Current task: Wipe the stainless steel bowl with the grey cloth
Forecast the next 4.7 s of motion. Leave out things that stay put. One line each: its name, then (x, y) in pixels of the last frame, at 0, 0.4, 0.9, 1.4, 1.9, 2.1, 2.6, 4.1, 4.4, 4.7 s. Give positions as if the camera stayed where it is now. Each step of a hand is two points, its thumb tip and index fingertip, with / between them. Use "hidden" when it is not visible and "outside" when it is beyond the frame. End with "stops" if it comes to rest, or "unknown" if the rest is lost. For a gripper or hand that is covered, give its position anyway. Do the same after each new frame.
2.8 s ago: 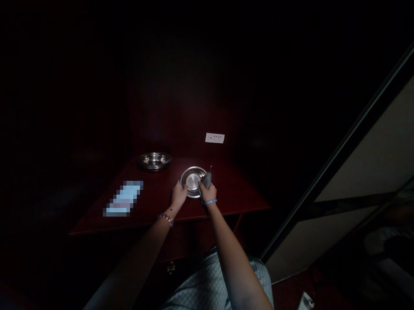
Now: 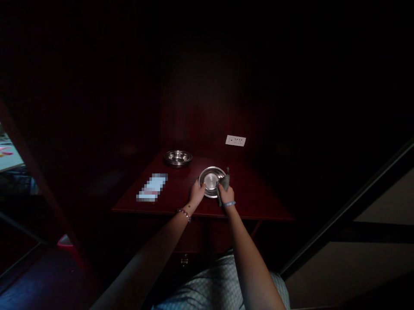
left hand: (205, 183)/(205, 177) (200, 182)/(199, 180) (183, 184)/(176, 179) (179, 185)/(174, 179) (180, 182)/(174, 178) (181, 182)/(176, 178) (209, 183)/(207, 176) (206, 188)/(204, 175) (204, 187)/(207, 178) (208, 185)/(205, 175)

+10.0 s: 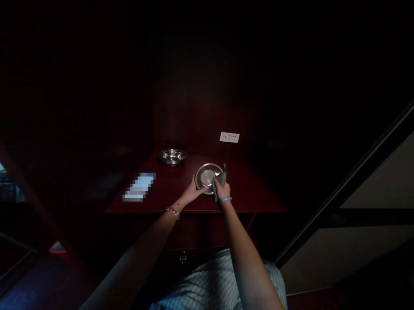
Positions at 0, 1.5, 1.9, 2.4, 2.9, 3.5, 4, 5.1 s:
left hand: (207, 188)/(200, 173) (201, 182)/(200, 173) stops

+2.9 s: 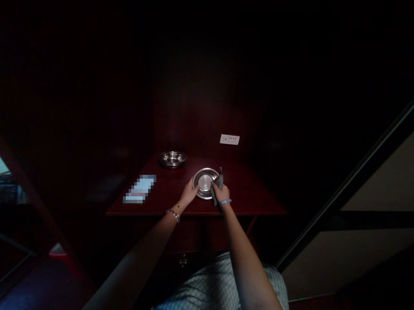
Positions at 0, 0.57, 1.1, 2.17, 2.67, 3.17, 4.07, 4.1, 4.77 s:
left hand: (199, 185)/(200, 174) (202, 185)/(199, 174) (202, 186)/(199, 174) (201, 185)/(199, 176) (204, 186)/(202, 177) (194, 179)/(191, 172) (194, 178)/(194, 172) stops

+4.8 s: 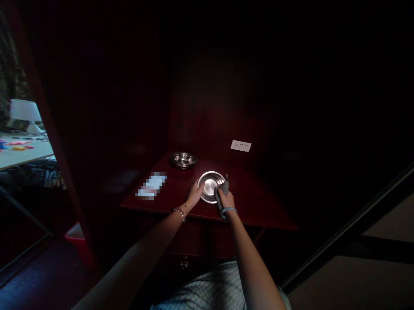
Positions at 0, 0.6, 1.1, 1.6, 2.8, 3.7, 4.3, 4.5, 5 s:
left hand: (204, 182)/(205, 177) (205, 186)/(206, 178) (206, 186)/(206, 178) (206, 187)/(207, 180) (205, 186)/(206, 188) (212, 191)/(209, 178) (207, 190)/(210, 178) (206, 190)/(210, 179) (211, 189)/(209, 178)

